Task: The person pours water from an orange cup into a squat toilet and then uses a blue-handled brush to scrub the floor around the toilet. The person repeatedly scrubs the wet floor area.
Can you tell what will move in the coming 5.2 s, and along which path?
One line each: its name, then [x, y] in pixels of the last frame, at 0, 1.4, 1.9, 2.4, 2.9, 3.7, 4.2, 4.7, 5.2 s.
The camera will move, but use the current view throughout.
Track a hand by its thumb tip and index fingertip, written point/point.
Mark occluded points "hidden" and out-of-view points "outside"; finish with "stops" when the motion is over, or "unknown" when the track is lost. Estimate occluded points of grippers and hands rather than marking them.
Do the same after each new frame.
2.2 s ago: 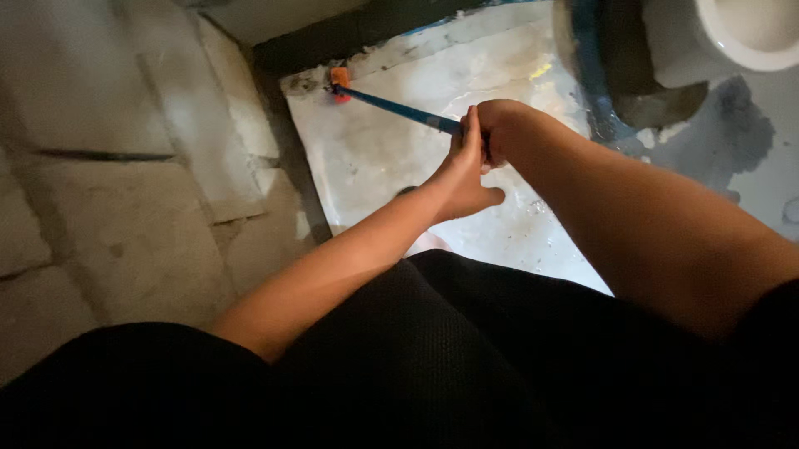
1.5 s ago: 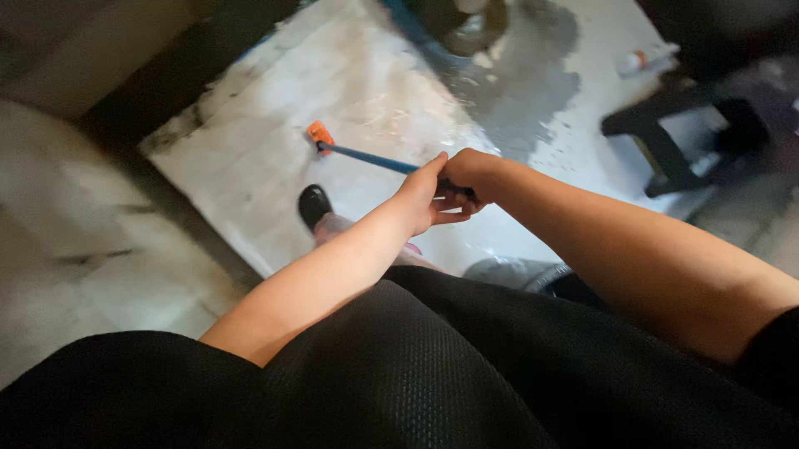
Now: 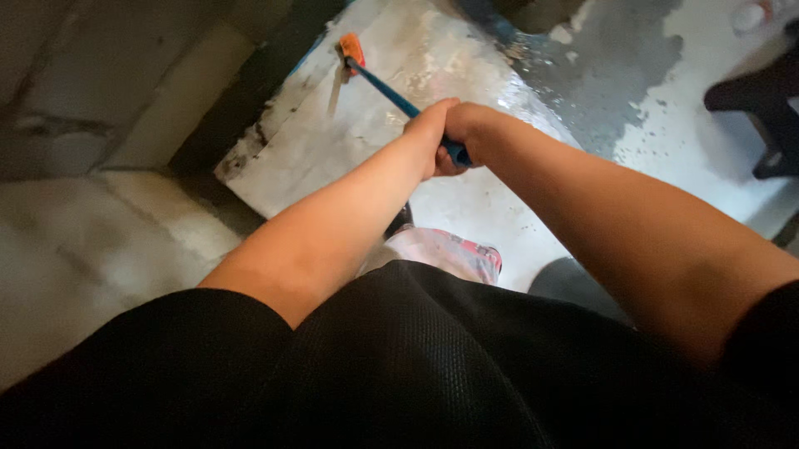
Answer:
blue-handled scrub brush with orange head: [397, 100] [577, 67] outside outside [711, 18] outside outside outside outside
left hand: [459, 96]/[457, 124] [636, 81]/[626, 108] outside outside [776, 8]/[777, 45] outside outside outside outside
right hand: [422, 131]/[429, 142] [590, 91]/[612, 115] outside outside [748, 25]/[792, 45] outside outside outside outside

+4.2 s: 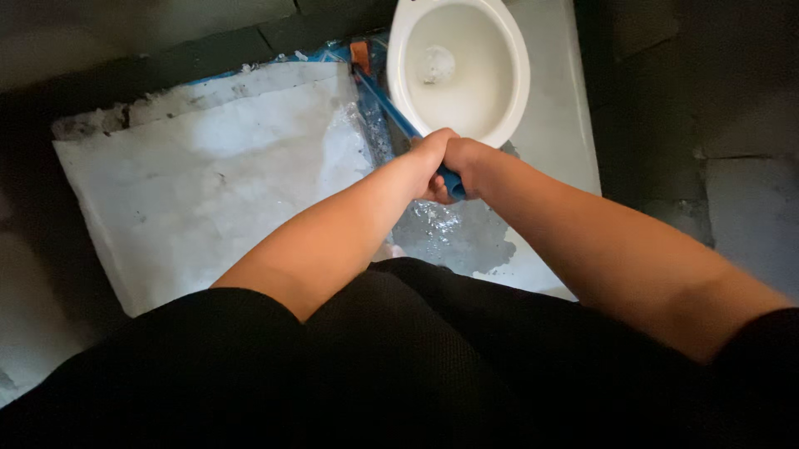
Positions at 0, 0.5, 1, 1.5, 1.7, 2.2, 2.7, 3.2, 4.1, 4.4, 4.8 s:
blue-handled scrub brush with orange head: [399, 118] [451, 240] [442, 228] [359, 119] [345, 109] [419, 191] [461, 249] [400, 208] [343, 155] [422, 221] [454, 251]
left hand: [456, 134]/[451, 160] [504, 240]/[501, 265] [489, 226]/[489, 240] [410, 118]/[415, 135] [396, 107]/[398, 127] [473, 198]/[476, 210] [495, 251]/[480, 255] [442, 237]/[427, 203] [381, 196]/[385, 183] [455, 259]/[455, 252] [478, 274]/[475, 249]
right hand: [414, 142]/[426, 164] [467, 256]/[485, 279] [469, 250]/[475, 267] [387, 148]/[399, 160] [371, 137]/[386, 144] [461, 213]/[469, 234] [505, 285]/[500, 283] [438, 242]/[439, 245] [377, 183]/[387, 197] [456, 250]/[462, 262] [496, 298]/[489, 284]

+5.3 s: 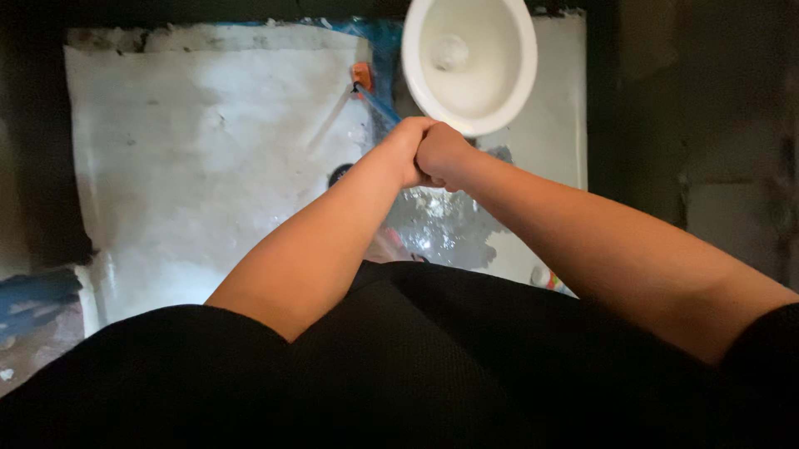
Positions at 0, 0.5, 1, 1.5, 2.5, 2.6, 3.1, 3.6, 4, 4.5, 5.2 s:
blue-handled scrub brush with orange head: [386, 112] [348, 19] [382, 107] [431, 194] [325, 35] [319, 30] [363, 105] [391, 176] [329, 114] [259, 32] [353, 108]
left hand: [439, 121]/[453, 131] [413, 16]/[418, 28] [463, 115]/[467, 143] [522, 216]/[524, 236] [391, 2]/[401, 26] [384, 8]/[395, 30] [446, 102]/[455, 125] [491, 180]/[491, 213] [409, 104]/[419, 122] outside/[328, 28] [439, 114]/[447, 141]
right hand: [426, 155]/[418, 158] [390, 75]/[390, 83] [430, 171]/[437, 173] [498, 243]/[511, 233] [418, 108]/[406, 107] [412, 106]/[401, 105] [430, 156]/[429, 157] [466, 225]/[477, 224] [427, 161]/[431, 161] [361, 99]/[359, 99] [437, 175]/[442, 173]

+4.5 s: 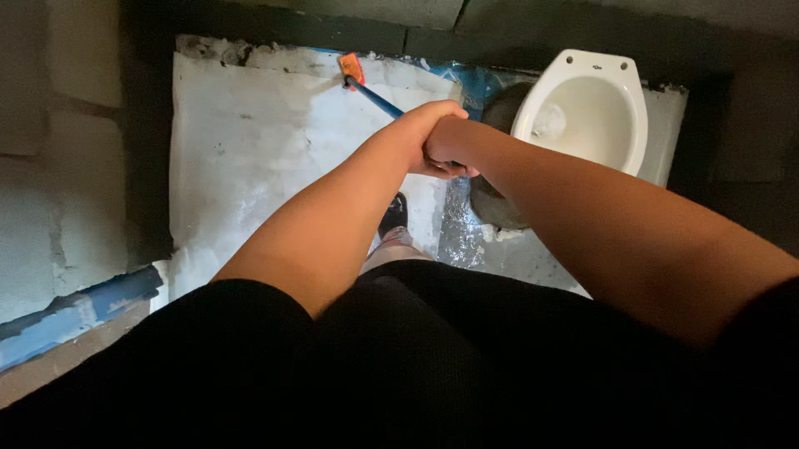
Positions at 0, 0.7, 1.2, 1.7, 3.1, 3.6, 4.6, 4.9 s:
blue-handled scrub brush with orange head: [388, 109] [464, 195] [470, 231] [392, 126] [429, 200] [363, 128] [301, 89] [363, 133]
left hand: [463, 113]/[470, 137] [563, 241]/[560, 260] [563, 264]/[564, 282] [471, 126]/[474, 145] [519, 223]/[523, 237] [440, 126]/[455, 155] [368, 84]/[381, 110] [434, 145]/[443, 174]
right hand: [460, 168]/[457, 167] [521, 256]/[526, 255] [541, 282]/[550, 276] [473, 175]/[470, 175] [496, 245]/[499, 248] [431, 170]/[428, 174] [376, 150]/[377, 154] [422, 185]/[417, 186]

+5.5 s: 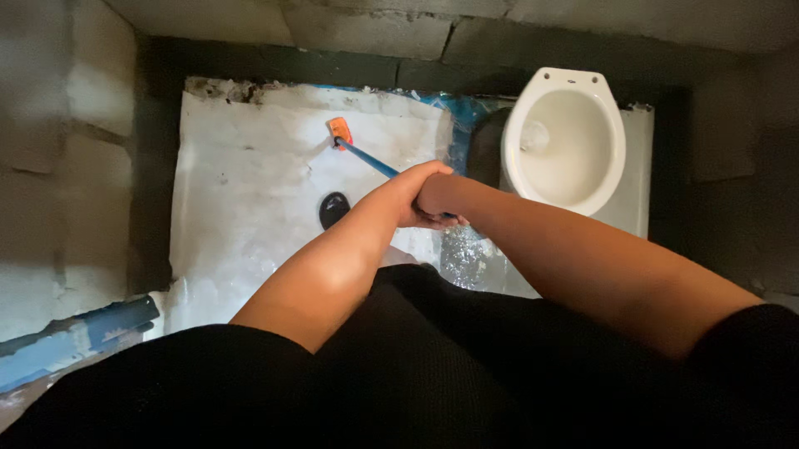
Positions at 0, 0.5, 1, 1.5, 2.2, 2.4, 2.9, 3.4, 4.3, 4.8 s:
blue-handled scrub brush with orange head: [381, 166] [314, 92] [305, 105] [420, 197] [535, 313] [575, 349] outside outside [629, 377] [640, 367]
left hand: [449, 167]/[457, 192] [376, 79]/[394, 106] [365, 101]/[379, 128] [505, 233]/[506, 261] [602, 376]/[573, 407] [594, 383]/[573, 410] outside outside [622, 383]/[610, 378] [639, 375]/[621, 367]
right hand: [440, 209]/[437, 214] [386, 146]/[385, 149] [364, 165]/[366, 171] [477, 286]/[479, 290] [558, 396]/[553, 403] [605, 408]/[596, 416] outside outside outside outside

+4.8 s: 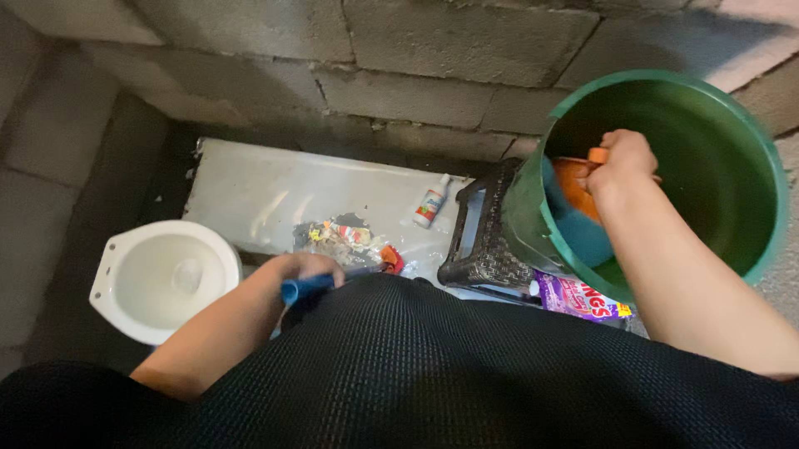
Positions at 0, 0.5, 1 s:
blue-handled scrub brush with orange head: [340, 277] [314, 222] [260, 331]
orange plastic dipper cup: [587, 182] [694, 113] [376, 141]
left hand: [341, 286]/[342, 291] [320, 219]/[324, 227] [263, 331]/[267, 351]
right hand: [613, 141]/[612, 142] [742, 161]/[777, 141] [460, 197]/[449, 173]

